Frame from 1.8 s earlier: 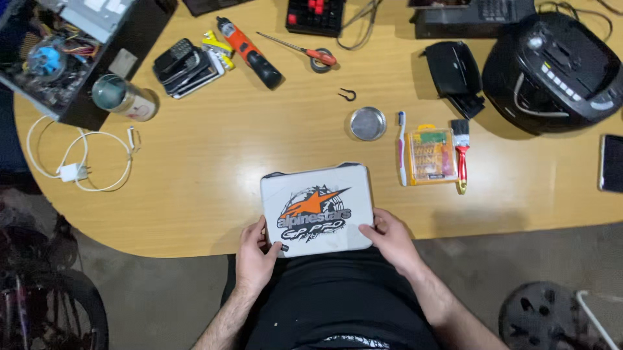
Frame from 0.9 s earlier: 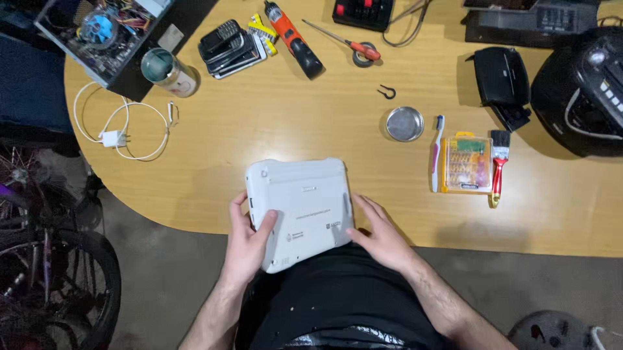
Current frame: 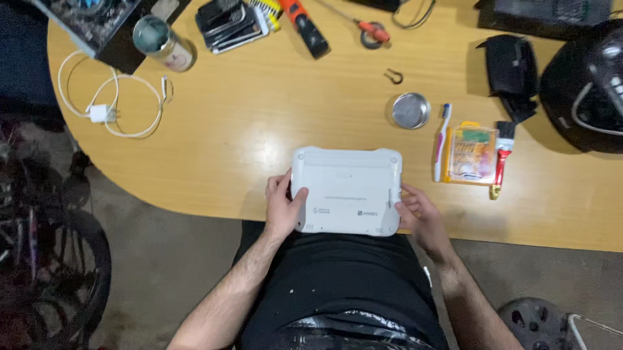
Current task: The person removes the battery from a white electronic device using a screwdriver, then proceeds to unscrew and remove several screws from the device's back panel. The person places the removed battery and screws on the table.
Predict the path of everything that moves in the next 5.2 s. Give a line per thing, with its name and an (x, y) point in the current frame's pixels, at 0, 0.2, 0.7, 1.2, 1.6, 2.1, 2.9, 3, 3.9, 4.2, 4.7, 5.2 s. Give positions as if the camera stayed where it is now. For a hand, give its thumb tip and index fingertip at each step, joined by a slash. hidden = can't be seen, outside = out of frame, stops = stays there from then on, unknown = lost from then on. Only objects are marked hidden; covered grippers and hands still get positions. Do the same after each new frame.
yellow screwdriver bit case with clear lid: (472, 154) (472, 154) (472, 154) (472, 154) (472, 154) (472, 154) (472, 154) (472, 154) (444, 195) (444, 195) (452, 190) (444, 197)
left hand: (305, 190)/(290, 169) (301, 187)/(288, 167) (291, 204)/(290, 185) (306, 222)/(289, 190) (326, 231)/(286, 178) (321, 229)/(288, 178) (343, 216)/(344, 195) (351, 216)/(353, 197) (439, 190)/(451, 168) (435, 184)/(448, 155) (458, 220)/(451, 193) (428, 258)/(426, 252)
right hand: (398, 204)/(405, 185) (390, 207)/(401, 190) (392, 213)/(397, 193) (394, 212)/(397, 192) (375, 228)/(404, 187) (368, 225)/(402, 183) (465, 196)/(478, 189) (462, 177)/(491, 169) (425, 211)/(480, 183) (424, 205)/(484, 179) (438, 218)/(492, 211) (463, 224)/(456, 218)

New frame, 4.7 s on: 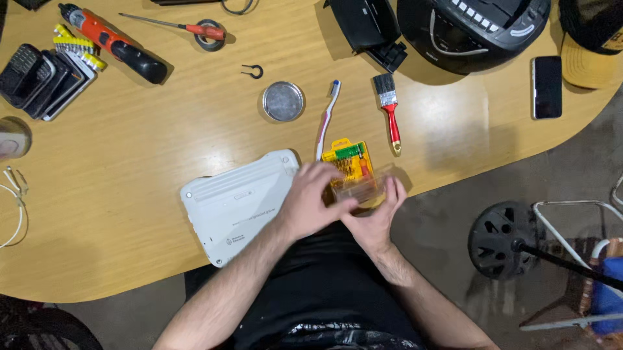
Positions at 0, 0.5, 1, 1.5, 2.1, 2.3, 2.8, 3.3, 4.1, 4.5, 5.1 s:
yellow screwdriver bit case with clear lid: (349, 169) (344, 179) (341, 178) (342, 179) (342, 179) (343, 181) (344, 179) (343, 183) stops
small orange-red precision screwdriver: (365, 169) (365, 169) (358, 179) (361, 180) (364, 184) (386, 183) (392, 197) (390, 209) (312, 235) (287, 258) (277, 261)
left hand: (355, 203)/(345, 175) (343, 249)/(339, 245) (340, 260)/(336, 253) (342, 261)/(335, 253) (346, 257)/(339, 250) (343, 229)/(339, 221) (327, 157)/(326, 153) (329, 157)/(330, 155) (296, 226)/(302, 218) (253, 227)/(260, 223) (278, 246)/(280, 238)
right hand: (350, 199)/(389, 177) (373, 196)/(367, 192) (349, 196)/(362, 196) (362, 192)/(368, 189) (367, 193)/(365, 183) (387, 192)/(389, 180) (359, 207)/(383, 199) (353, 211)/(382, 209) (315, 234)/(312, 224) (299, 249)/(294, 240) (299, 250)/(293, 237)

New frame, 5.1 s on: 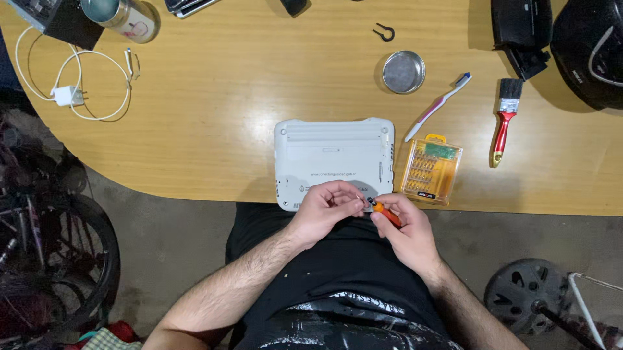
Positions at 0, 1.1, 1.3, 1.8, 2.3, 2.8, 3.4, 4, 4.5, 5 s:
small orange-red precision screwdriver: (385, 211) (382, 218) (384, 219) (385, 209) (393, 176) (382, 154) (379, 158) (362, 165) (361, 165) (367, 164)
left hand: (363, 204)/(365, 197) (361, 203)/(362, 196) (364, 205)/(364, 198) (374, 216)/(375, 199) (321, 157)/(313, 139) (335, 151)/(331, 120) (339, 151)/(329, 117) (339, 147)/(332, 118) (339, 148)/(332, 119) (345, 137)/(343, 122)
right hand: (376, 216)/(374, 202) (374, 222)/(370, 211) (376, 224)/(371, 213) (390, 213)/(375, 209) (393, 180)/(390, 169) (384, 158)/(381, 150) (381, 162)/(378, 154) (358, 168)/(361, 160) (359, 165)/(361, 159) (363, 164)/(367, 155)

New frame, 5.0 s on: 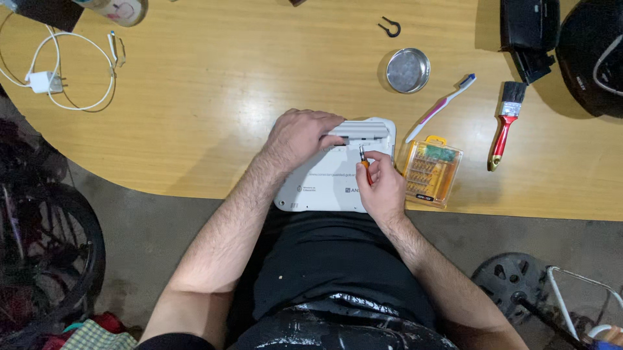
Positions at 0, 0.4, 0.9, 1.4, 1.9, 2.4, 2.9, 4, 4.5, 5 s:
long white battery with black label: (338, 130) (335, 105) (326, 188) (343, 202) (358, 206) (364, 216) (355, 216) (357, 208) (353, 208) (287, 184)
small orange-red precision screwdriver: (366, 166) (365, 172) (431, 172) (433, 173) (431, 180) stops
left hand: (346, 139)/(344, 123) (328, 109)/(319, 119) (320, 212)/(327, 183) (325, 223)/(333, 196) (320, 220)/(317, 198) (322, 220)/(320, 207) (324, 217)/(308, 207) (296, 202)/(312, 193) (301, 203)/(309, 197) (298, 179)/(289, 164)
right hand: (362, 167)/(367, 157) (361, 171)/(363, 163) (425, 168)/(435, 160) (432, 171)/(442, 164) (397, 216)/(415, 185) (404, 223)/(417, 210) (397, 225)/(413, 211) (416, 212)/(411, 196) (411, 219)/(409, 200) (336, 251)/(330, 229)

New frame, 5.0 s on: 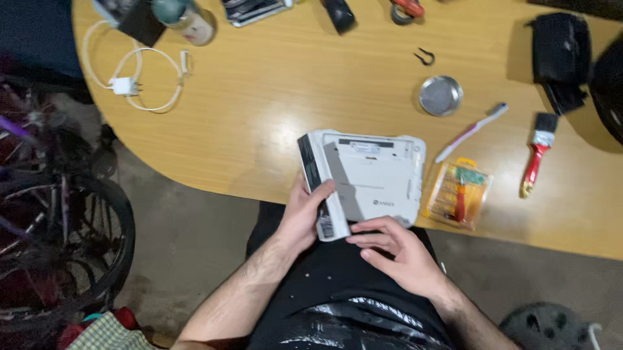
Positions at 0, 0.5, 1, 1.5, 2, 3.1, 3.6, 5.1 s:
long white battery with black label: (322, 186) (270, 136) (263, 142) stops
small orange-red precision screwdriver: (459, 200) (459, 200) (459, 200) (463, 195) (446, 181) (423, 146) (418, 145) (414, 144)
left hand: (333, 181)/(325, 169) (279, 143)/(261, 120) (273, 146)/(248, 123) (352, 193)/(353, 176) (395, 193)/(401, 159) (404, 192)/(403, 154) stops
right hand: (364, 253)/(359, 231) (362, 229)/(357, 221) (356, 227)/(351, 221) (455, 189)/(466, 197) (434, 177)/(439, 172) (416, 145)/(434, 151) (417, 147)/(422, 141) (408, 151)/(412, 130)

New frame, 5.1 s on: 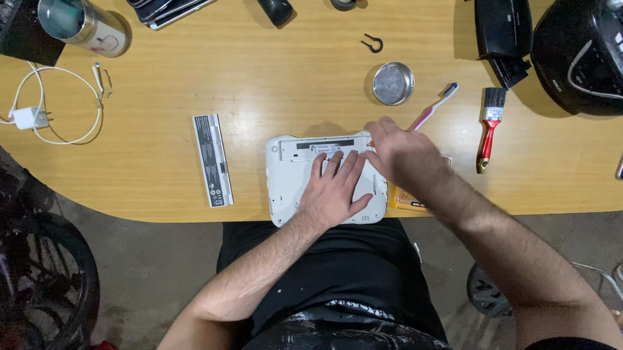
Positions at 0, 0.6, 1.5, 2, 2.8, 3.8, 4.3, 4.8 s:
small orange-red precision screwdriver: (373, 144) (370, 142) (372, 144) (376, 143) (394, 180) (383, 200) (389, 208) (383, 191)
round shallow metal tin: (393, 84) (393, 84) (393, 84) (393, 84) (393, 84) (393, 84) (380, 104) (379, 105)
left hand: (370, 193)/(363, 156) (371, 193)/(363, 156) (371, 193)/(363, 156) (371, 192)/(363, 155) (362, 178)/(359, 160) (390, 115)/(386, 115) (379, 116)/(372, 111) (315, 166)/(308, 154)
right hand: (368, 152)/(369, 130) (372, 146)/(362, 136) (369, 145)/(370, 133) (372, 151)/(373, 127) (393, 185)/(399, 169) (381, 203)/(386, 201) (383, 209)/(390, 207) (371, 198)/(383, 178)

